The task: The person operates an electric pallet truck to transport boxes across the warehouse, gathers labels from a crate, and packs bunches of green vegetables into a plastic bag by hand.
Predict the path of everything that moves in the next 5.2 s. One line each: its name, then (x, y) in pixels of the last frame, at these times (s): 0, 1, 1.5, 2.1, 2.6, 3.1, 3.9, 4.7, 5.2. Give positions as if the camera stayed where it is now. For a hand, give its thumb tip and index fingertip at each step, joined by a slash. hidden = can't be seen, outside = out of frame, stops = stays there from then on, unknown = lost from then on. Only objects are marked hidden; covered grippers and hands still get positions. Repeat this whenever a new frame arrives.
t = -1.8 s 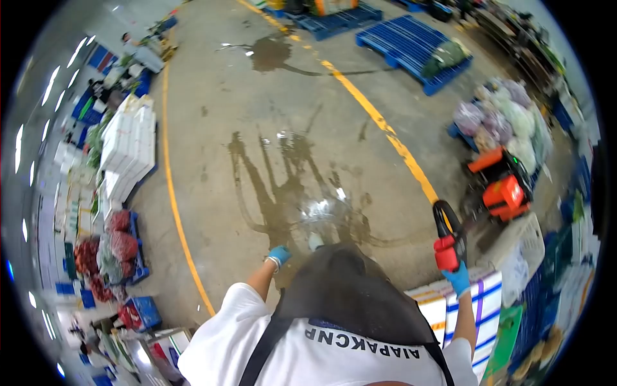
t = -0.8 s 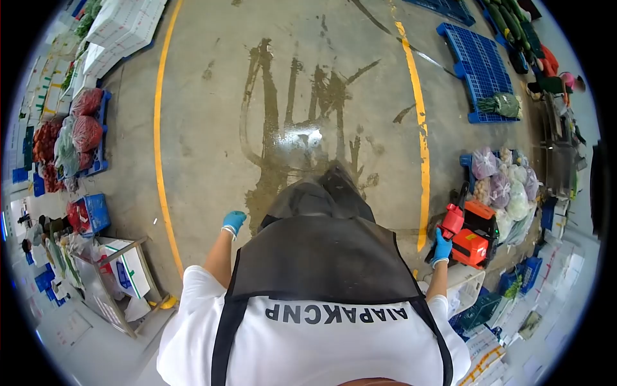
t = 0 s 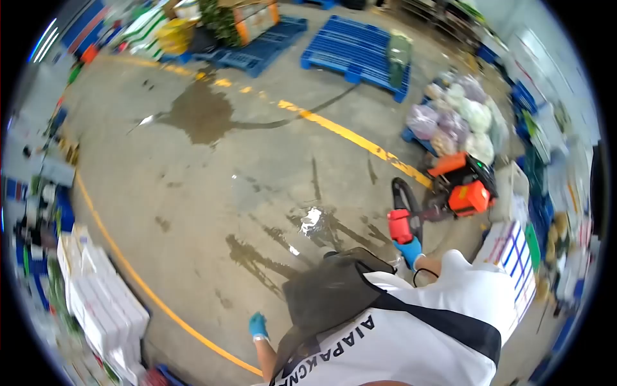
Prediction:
orange electric pallet truck: (467, 188) (196, 155) (125, 111) (101, 96) (91, 76) (83, 72) (84, 66) (83, 75) (88, 72)
blue pallet loaded with bagged vegetables: (455, 121) (202, 92) (124, 84) (104, 72) (93, 60) (82, 63) (84, 59) (79, 71) (202, 99)
left hand: (260, 311)/(260, 309) (114, 211)/(116, 210) (116, 222)/(118, 224) (74, 142)/(76, 142) (80, 140)/(81, 141) (89, 91)/(90, 92) (94, 62)/(94, 61) (95, 65)/(97, 64) (95, 71)/(98, 70)
right hand: (397, 241)/(403, 235) (168, 148)/(173, 155) (126, 101)/(126, 108) (112, 88)/(111, 93) (103, 68)/(105, 70) (90, 69)/(92, 71) (85, 69)/(88, 67) (86, 73)/(87, 71) (86, 84)/(84, 88)

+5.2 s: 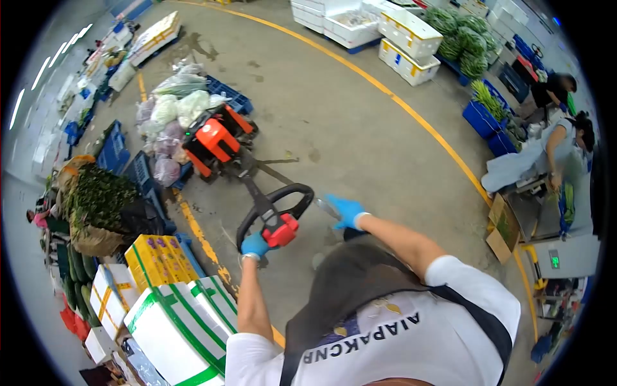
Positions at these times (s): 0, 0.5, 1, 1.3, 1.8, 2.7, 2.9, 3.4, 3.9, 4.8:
orange electric pallet truck: (218, 138) (253, 170) (356, 246) (407, 264) (454, 211) (456, 86) (434, 63) (393, 29) (390, 11) outside
left hand: (276, 243)/(265, 236) (307, 268)/(296, 255) (381, 288)/(371, 289) (447, 269)/(435, 269) (503, 191)/(499, 198) (449, 67)/(451, 71) (431, 47)/(433, 51) (407, 21)/(410, 26) (404, 12)/(404, 16) outside
right hand: (336, 227)/(330, 198) (430, 289)/(437, 284) (418, 363)/(414, 364) (449, 344)/(441, 344) (501, 274)/(498, 273) (488, 115)/(488, 116) (471, 84)/(470, 85) (441, 51)/(442, 52) (397, 18)/(395, 20) (351, 7)/(351, 11)

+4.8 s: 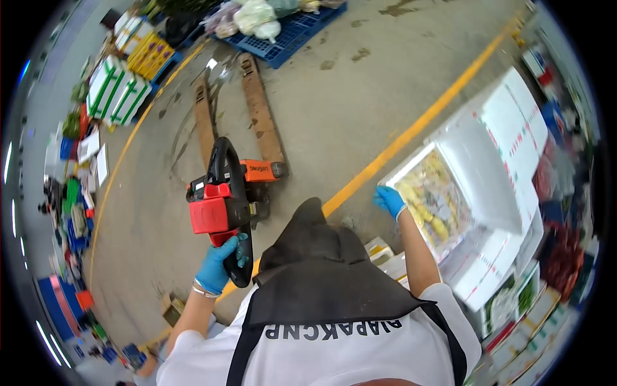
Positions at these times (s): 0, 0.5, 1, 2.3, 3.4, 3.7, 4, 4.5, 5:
orange electric pallet truck: (224, 187) (230, 131) (256, 119) (244, 129) (270, 96) (307, 77) (364, 28) outside outside
left hand: (232, 239)/(241, 238) (287, 199)/(280, 200) (370, 177)/(354, 183) (376, 186)/(340, 184) (402, 133)/(376, 137) (424, 117)/(405, 122) (440, 62)/(435, 66) (437, 6)/(438, 9) outside
right hand: (378, 188)/(375, 188) (417, 90)/(414, 95) (439, 38)/(438, 41) (413, 35)/(413, 39) (419, 32)/(419, 36) (450, 42)/(450, 47) (477, 44)/(477, 48) (474, 24)/(473, 28) (497, 26)/(496, 29)

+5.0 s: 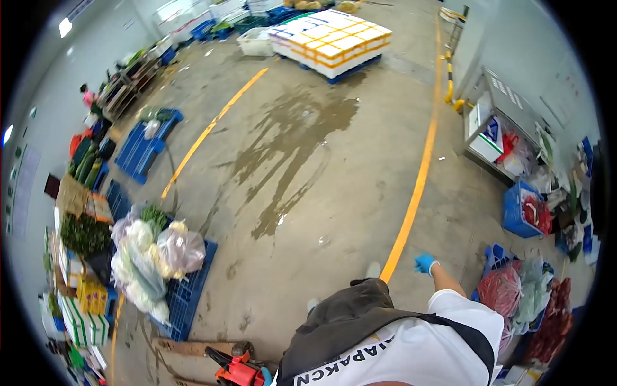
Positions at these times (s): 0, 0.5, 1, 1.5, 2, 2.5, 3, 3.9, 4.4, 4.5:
orange electric pallet truck: (235, 371) (355, 271) (405, 116) (431, 69) (429, 35) (431, 20) (425, 17) (422, 5) outside outside
left hand: (249, 359)/(256, 368) (313, 217)/(322, 229) (367, 78)/(374, 86) (406, 48)/(410, 52) (427, 40)/(429, 42) (431, 24)/(432, 26) (432, 25)/(432, 26) (426, 10)/(427, 12) outside/(416, 1) outside
right hand: (414, 258)/(413, 262) (453, 203)/(450, 208) (476, 144)/(474, 148) (472, 95)/(471, 98) (449, 45)/(448, 47) (455, 49)/(455, 52) (431, 23)/(431, 25) (429, 13)/(429, 14) (422, 6)/(422, 7) (431, 11)/(430, 11)

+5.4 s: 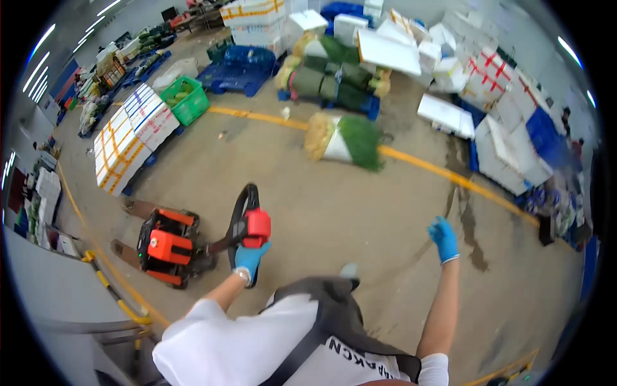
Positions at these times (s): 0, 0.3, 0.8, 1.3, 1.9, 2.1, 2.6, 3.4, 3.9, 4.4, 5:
orange electric pallet truck: (168, 246) (250, 242) (463, 253) (531, 271) (534, 241) (534, 237) (530, 244) (525, 224) (525, 225) (510, 275) (457, 357)
left hand: (270, 243)/(263, 245) (374, 222)/(361, 221) (505, 237)/(490, 234) (550, 268)/(539, 264) (543, 228)/(542, 227) (542, 220)/(540, 219) (541, 215)/(539, 214) (535, 195)/(532, 194) (527, 196)/(524, 197) (524, 235)/(520, 235) (472, 363)/(473, 363)
right hand: (443, 223)/(437, 219) (454, 182)/(447, 180) (501, 198)/(494, 192) (548, 229)/(543, 227) (540, 195)/(536, 193) (536, 187)/(533, 186) (540, 181)/(534, 182) (521, 166)/(518, 164) (513, 168)/(507, 167) (509, 205)/(502, 201) (492, 327)/(484, 315)

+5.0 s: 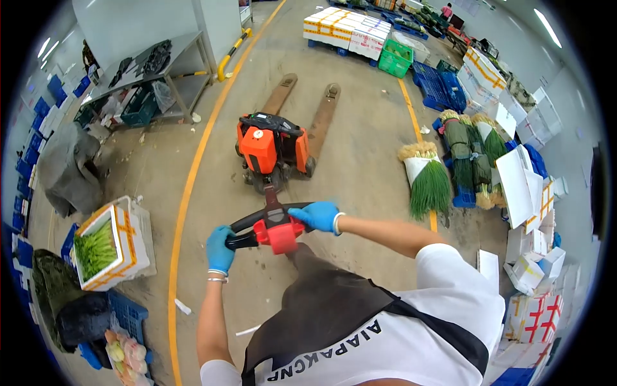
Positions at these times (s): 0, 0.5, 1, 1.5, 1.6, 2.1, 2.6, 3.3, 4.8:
orange electric pallet truck: (267, 145) (259, 70) (252, 42) (276, 27) (285, 23) (311, 12) (325, 4) outside outside
left hand: (231, 239)/(232, 234) (177, 114)/(180, 110) (199, 81)/(204, 76) (233, 60)/(235, 57) (241, 55)/(242, 52) (275, 37)/(276, 36) (302, 23)/(303, 23) (312, 13)/(313, 13) (309, 16)/(310, 17)
right hand: (291, 214)/(304, 226) (206, 94)/(216, 113) (226, 71)/(229, 83) (259, 48)/(262, 59) (267, 42)/(269, 51) (298, 31)/(301, 37) (317, 24)/(322, 20) (328, 12)/(327, 6) (323, 14)/(321, 9)

